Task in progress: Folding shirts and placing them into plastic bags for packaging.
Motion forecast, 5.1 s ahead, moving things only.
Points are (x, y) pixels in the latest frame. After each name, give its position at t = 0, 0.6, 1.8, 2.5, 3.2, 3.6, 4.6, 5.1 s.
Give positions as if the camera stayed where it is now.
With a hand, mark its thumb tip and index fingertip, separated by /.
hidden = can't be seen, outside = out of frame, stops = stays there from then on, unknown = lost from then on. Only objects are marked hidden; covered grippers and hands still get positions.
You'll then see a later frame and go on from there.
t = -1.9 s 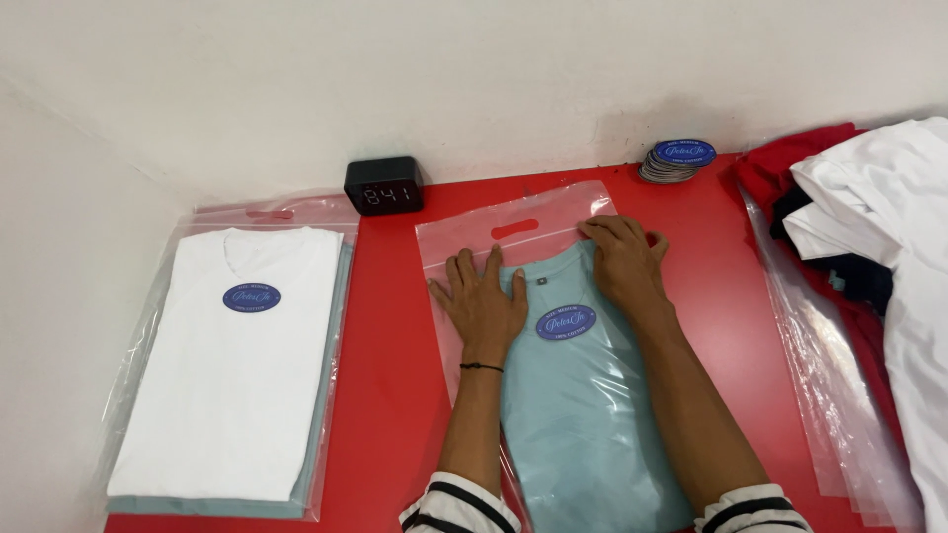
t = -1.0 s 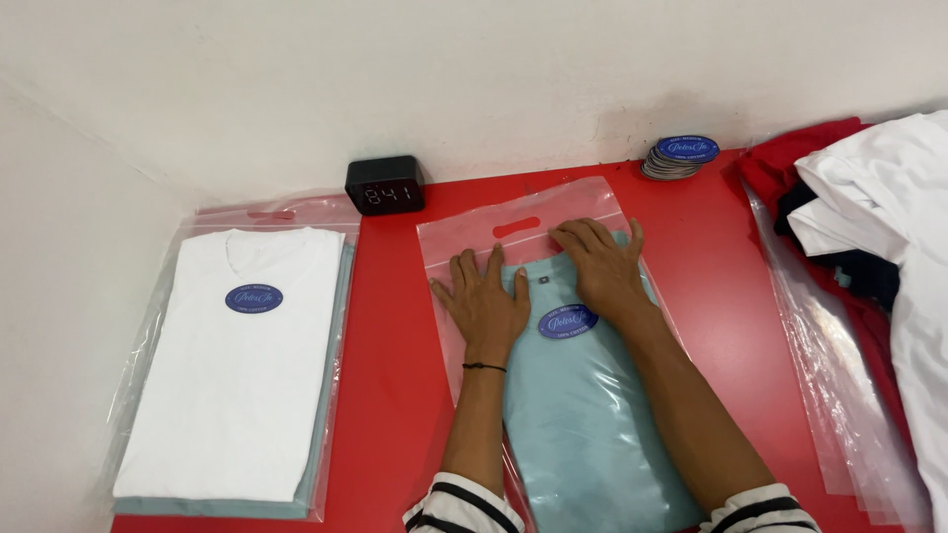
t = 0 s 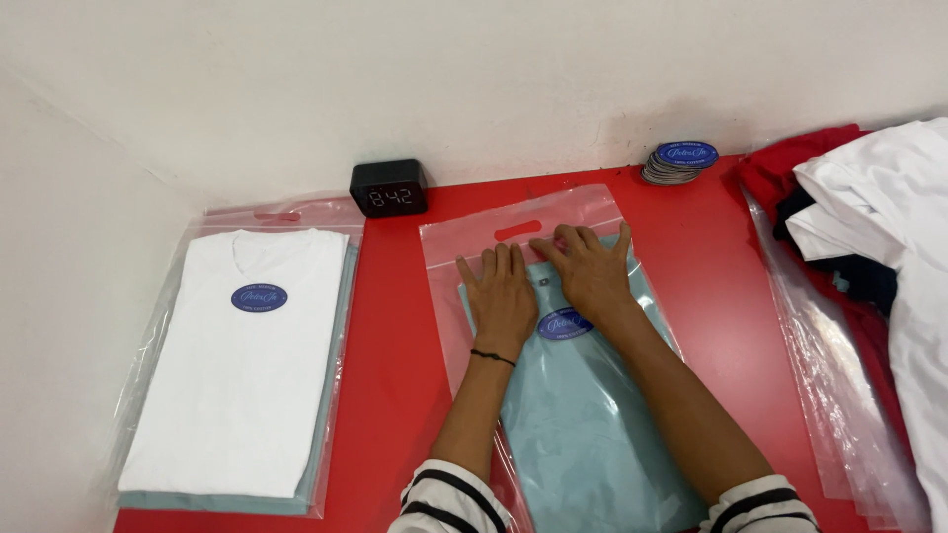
left hand: (520, 277)/(514, 249) (497, 279)/(498, 251) (443, 300)/(443, 269) (432, 304)/(436, 270) (430, 301)/(431, 271) (431, 300)/(429, 270) (450, 312)/(428, 314) (474, 370)/(440, 398)
right hand: (566, 253)/(538, 240) (568, 253)/(548, 244) (613, 241)/(589, 234) (623, 235)/(609, 229) (628, 231)/(618, 228) (623, 234)/(623, 230) (662, 257)/(672, 238) (665, 338)/(680, 349)

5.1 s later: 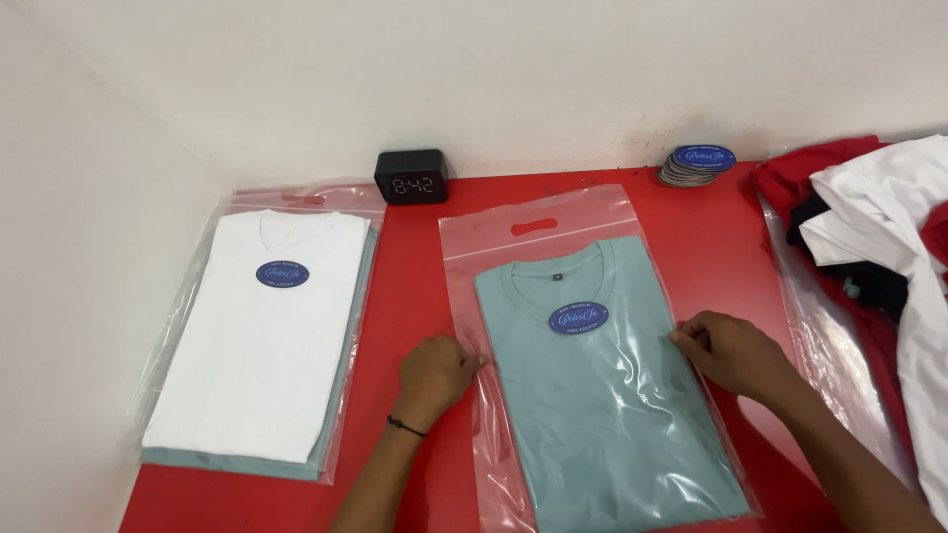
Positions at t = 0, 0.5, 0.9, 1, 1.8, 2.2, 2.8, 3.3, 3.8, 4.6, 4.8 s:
teal T-shirt in clear plastic bag: (588, 363) (508, 360) (348, 347) (318, 343) (255, 335) (258, 331) (266, 328) (256, 326) (252, 323) (254, 327) (294, 308)
left hand: (484, 356)/(450, 380) (398, 352)/(396, 351) (228, 326)/(232, 330) (196, 315)/(201, 322) (254, 292)/(225, 278) (255, 288)/(227, 277) (262, 284)/(212, 289) (250, 285)/(193, 294) (253, 282)/(201, 291) (285, 293)/(248, 275) (296, 269)/(274, 251)
right hand: (673, 334)/(688, 346) (600, 338)/(607, 332) (449, 354)/(460, 340) (418, 352)/(428, 340) (339, 376)/(326, 331) (334, 377)/(329, 324) (345, 362)/(350, 319) (343, 365)/(338, 316) (346, 364)/(343, 321) (420, 329)/(414, 306) (520, 312)/(518, 296)

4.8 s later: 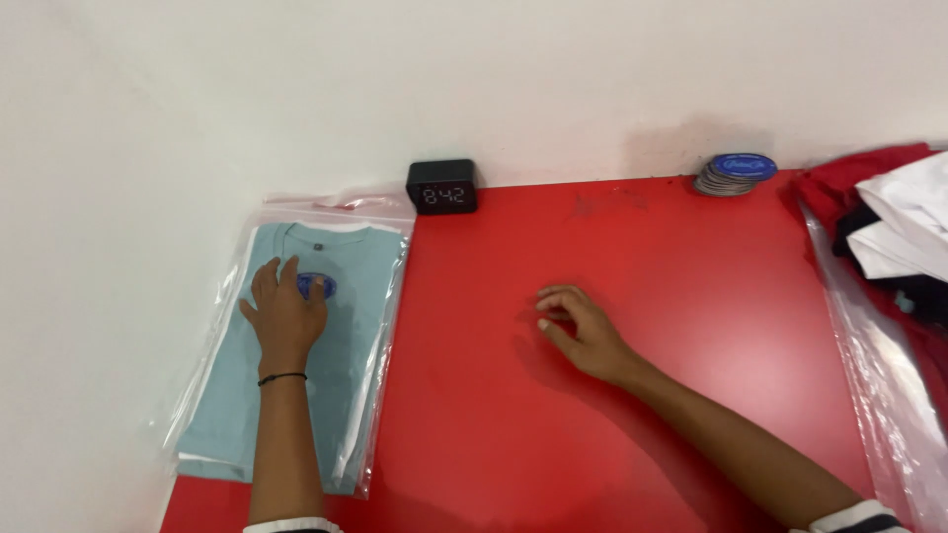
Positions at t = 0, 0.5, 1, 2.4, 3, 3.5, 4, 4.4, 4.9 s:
red T-shirt: hidden outside outside outside outside (816, 320) (775, 360) (785, 359) (692, 363)
left hand: (317, 282)/(294, 264) (596, 249)/(606, 241) (845, 218)/(840, 222) outside outside (493, 212)/(502, 201) (522, 282)/(519, 285) (612, 316)/(617, 271) (491, 334)/(476, 282)
right hand: (543, 324)/(541, 308) (811, 367)/(817, 364) outside outside unknown

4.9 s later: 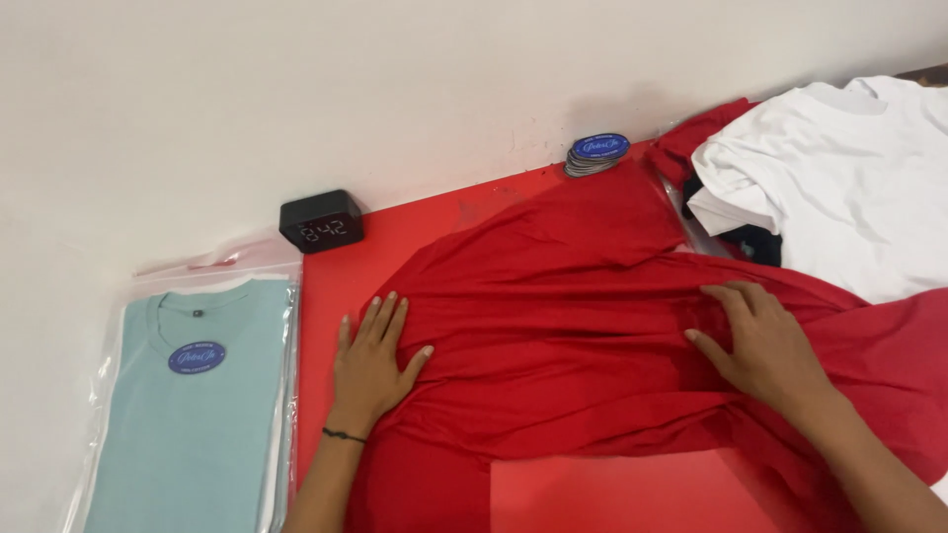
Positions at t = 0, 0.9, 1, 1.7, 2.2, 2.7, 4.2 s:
red T-shirt: (607, 341) (497, 328) (486, 321) (487, 309) (490, 311) (501, 297) (521, 315)
left hand: (428, 349)/(404, 301) (413, 329)/(391, 291) (402, 318)/(369, 286) (381, 295)/(343, 271) (421, 328)/(392, 289) (390, 297)/(369, 263) (382, 381)/(339, 315)
right hand: (688, 339)/(705, 291) (548, 305)/(537, 259) (545, 292)/(533, 249) (598, 270)/(606, 216) (621, 363)/(615, 308) (727, 331)/(726, 308) (802, 369)/(781, 357)

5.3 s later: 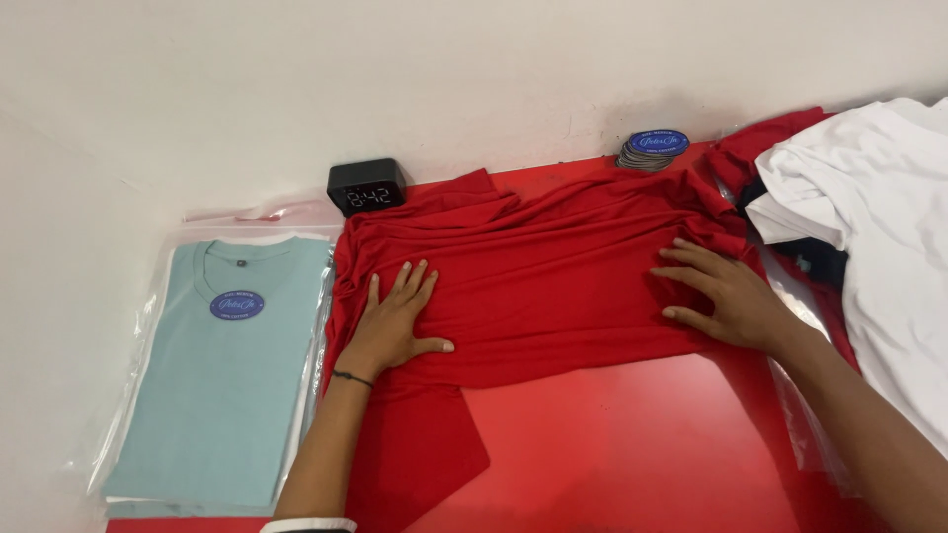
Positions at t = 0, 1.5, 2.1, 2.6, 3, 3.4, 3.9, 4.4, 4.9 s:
left hand: (453, 348)/(436, 274) (322, 359)/(305, 357) (445, 354)/(416, 306) (422, 336)/(407, 294) (443, 422)/(410, 400) (413, 431)/(415, 433) (308, 433)/(349, 402) (313, 416)/(336, 401) (289, 398)/(302, 393)
right hand: (670, 315)/(655, 270) (769, 326)/(756, 299) (659, 332)/(664, 278) (671, 302)/(665, 258) (708, 351)/(712, 342) (749, 364)/(733, 347) (782, 372)/(756, 332) (818, 333)/(811, 332) (841, 324)/(832, 320)

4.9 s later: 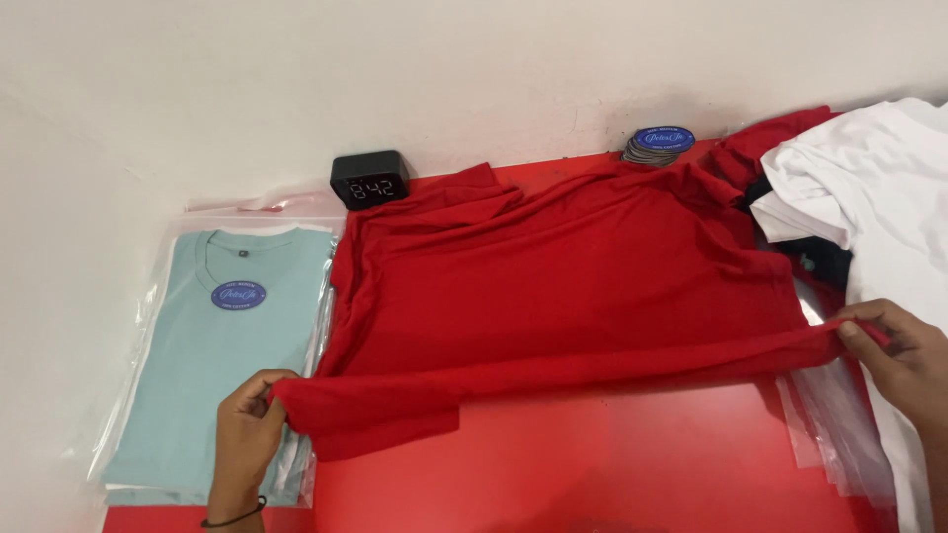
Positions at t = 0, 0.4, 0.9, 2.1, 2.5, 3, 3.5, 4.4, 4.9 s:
left hand: (292, 387)/(305, 382) (289, 351)/(282, 383) (318, 337)/(315, 348) (331, 334)/(324, 297) (314, 348)/(329, 325) (349, 356)/(330, 352) (322, 350)/(321, 350) (350, 351)/(332, 360) (359, 338)/(339, 358)
right hand: (845, 323)/(836, 318) (809, 296)/(807, 293) (800, 301)/(818, 280) (784, 297)/(805, 283) (757, 290)/(772, 259) (494, 384)/(488, 369) (430, 398)/(440, 387) (452, 355)/(441, 321) (453, 355)/(441, 323)

